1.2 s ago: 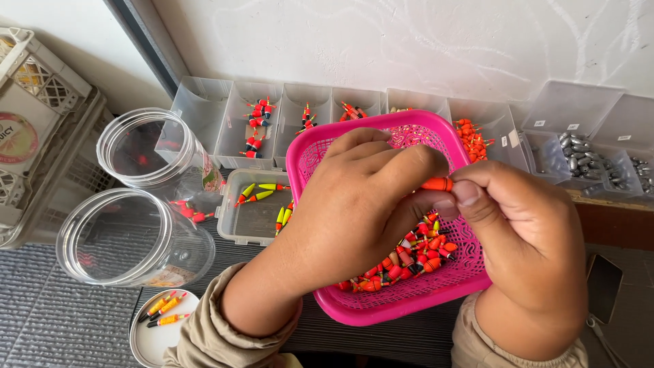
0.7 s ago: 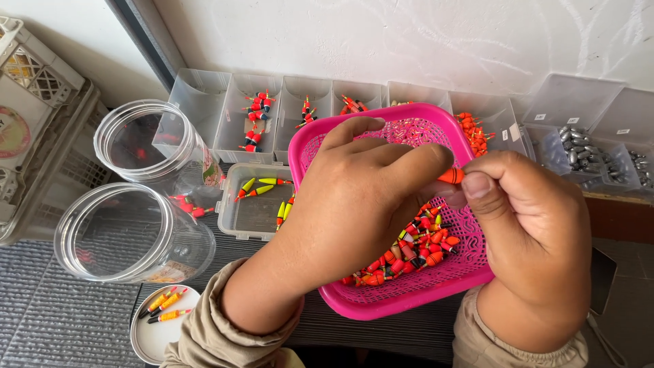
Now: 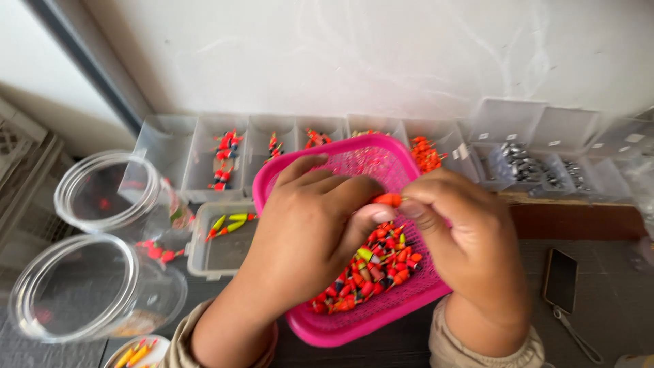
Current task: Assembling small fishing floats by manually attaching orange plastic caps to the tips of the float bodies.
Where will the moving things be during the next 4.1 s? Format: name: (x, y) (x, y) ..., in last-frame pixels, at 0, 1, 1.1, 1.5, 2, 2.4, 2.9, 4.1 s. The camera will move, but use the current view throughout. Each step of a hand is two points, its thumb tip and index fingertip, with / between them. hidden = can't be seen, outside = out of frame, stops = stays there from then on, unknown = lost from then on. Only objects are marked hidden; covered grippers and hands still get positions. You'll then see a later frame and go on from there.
small orange fishing float: (388, 200) (381, 193) (378, 193) (381, 191) (380, 195) (386, 194) (387, 193) hidden
left hand: (390, 209)/(375, 207) (384, 200)/(375, 192) (378, 199)/(374, 187) (389, 200)/(362, 200) (387, 200)/(368, 199) (382, 201)/(369, 197) (368, 203)/(376, 190) (359, 180)/(348, 157)
right hand: (404, 201)/(406, 207) (400, 193)/(400, 212) (397, 191)/(399, 213) (396, 192)/(396, 206) (398, 196)/(395, 207) (401, 193)/(394, 207) (397, 195)/(391, 209) (466, 160)/(457, 145)

